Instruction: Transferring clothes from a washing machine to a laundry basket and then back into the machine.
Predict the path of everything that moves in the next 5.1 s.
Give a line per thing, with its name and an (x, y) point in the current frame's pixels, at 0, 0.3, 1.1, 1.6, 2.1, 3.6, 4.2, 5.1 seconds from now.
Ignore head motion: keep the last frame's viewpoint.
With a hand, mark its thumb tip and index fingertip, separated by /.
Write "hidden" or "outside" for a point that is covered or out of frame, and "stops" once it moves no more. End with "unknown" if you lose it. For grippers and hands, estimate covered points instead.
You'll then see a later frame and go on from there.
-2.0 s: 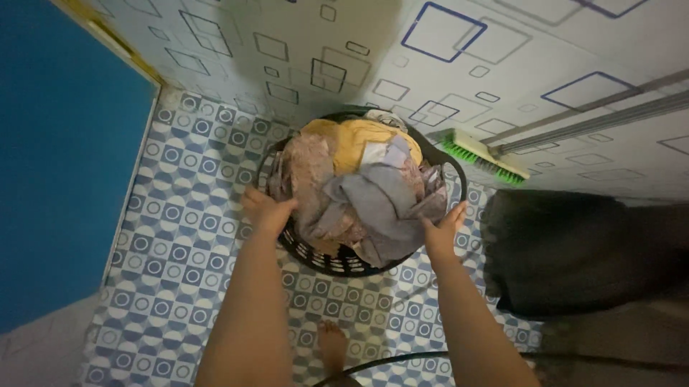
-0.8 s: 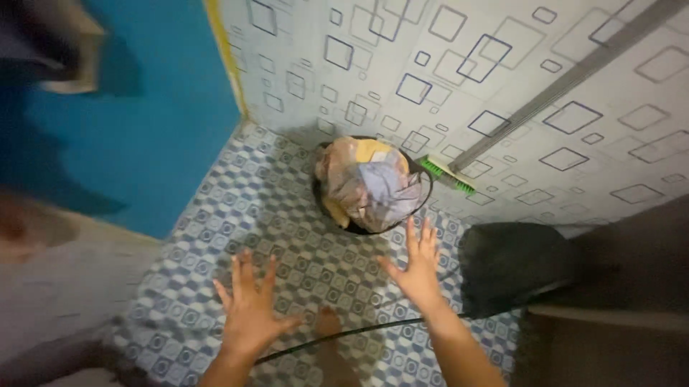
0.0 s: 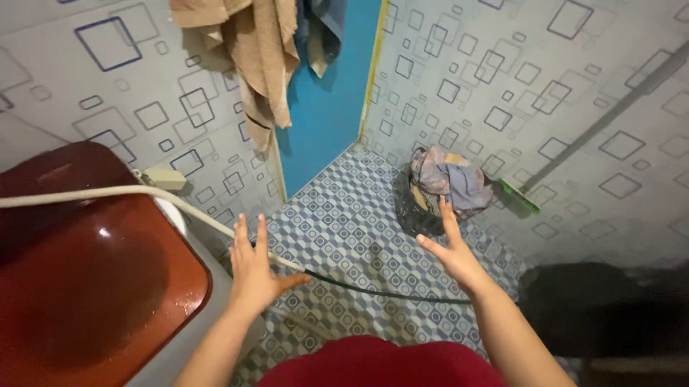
left hand: (308, 280)/(257, 214) (304, 318)/(239, 255) outside outside outside outside outside outside
right hand: (420, 239)/(443, 201) (412, 272)/(434, 228) (436, 322)/(448, 270) (330, 374)/(340, 309) outside outside outside outside

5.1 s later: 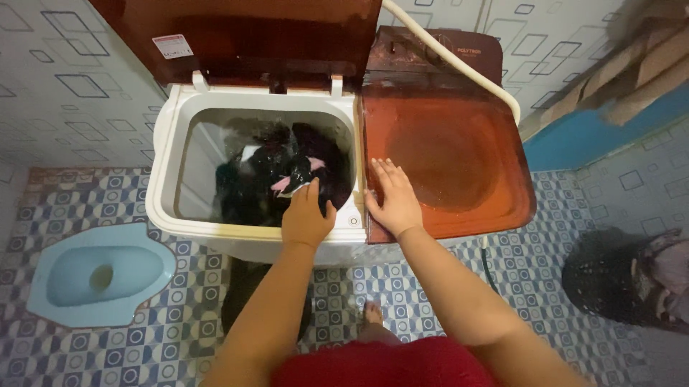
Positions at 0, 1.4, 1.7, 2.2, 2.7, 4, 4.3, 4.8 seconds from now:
left hand: (328, 202)/(315, 178) (330, 209)/(314, 184) (329, 208)/(313, 183) (329, 207)/(314, 183) (331, 206)/(316, 183) (328, 200)/(313, 174) (331, 199)/(310, 168) (349, 154)/(326, 125)
right hand: (368, 192)/(375, 160) (365, 193)/(372, 162) (364, 192)/(372, 161) (365, 192)/(372, 161) (368, 192)/(376, 161) (362, 194)/(377, 156) (377, 189)/(396, 151) (396, 160)/(405, 122)

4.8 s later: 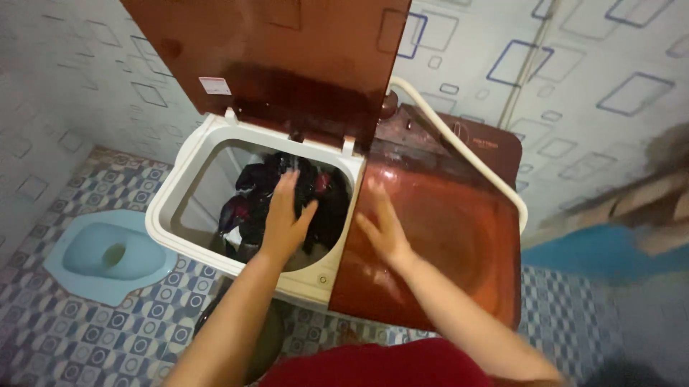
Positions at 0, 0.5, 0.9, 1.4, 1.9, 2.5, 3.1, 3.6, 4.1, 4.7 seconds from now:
translucent brown wash tub lid: (278, 59) (246, 48) (261, 54) (227, 114) (209, 181) (260, 207) (244, 231) stops
left hand: (312, 204)/(293, 174) (332, 9)/outside (353, 17)/outside (338, 130)/(344, 117) (314, 231)/(325, 209) (326, 275)/(337, 247) (326, 266)/(329, 234) (239, 271)/(329, 212) (268, 255)/(357, 205) (230, 248)/(328, 211)
right hand: (359, 216)/(372, 180) outside (368, 13)/outside (356, 134)/(369, 126) (324, 238)/(331, 214) (347, 281)/(357, 253) (361, 273)/(360, 254) (591, 369)/(498, 265) (655, 365)/(546, 262) (595, 354)/(499, 266)

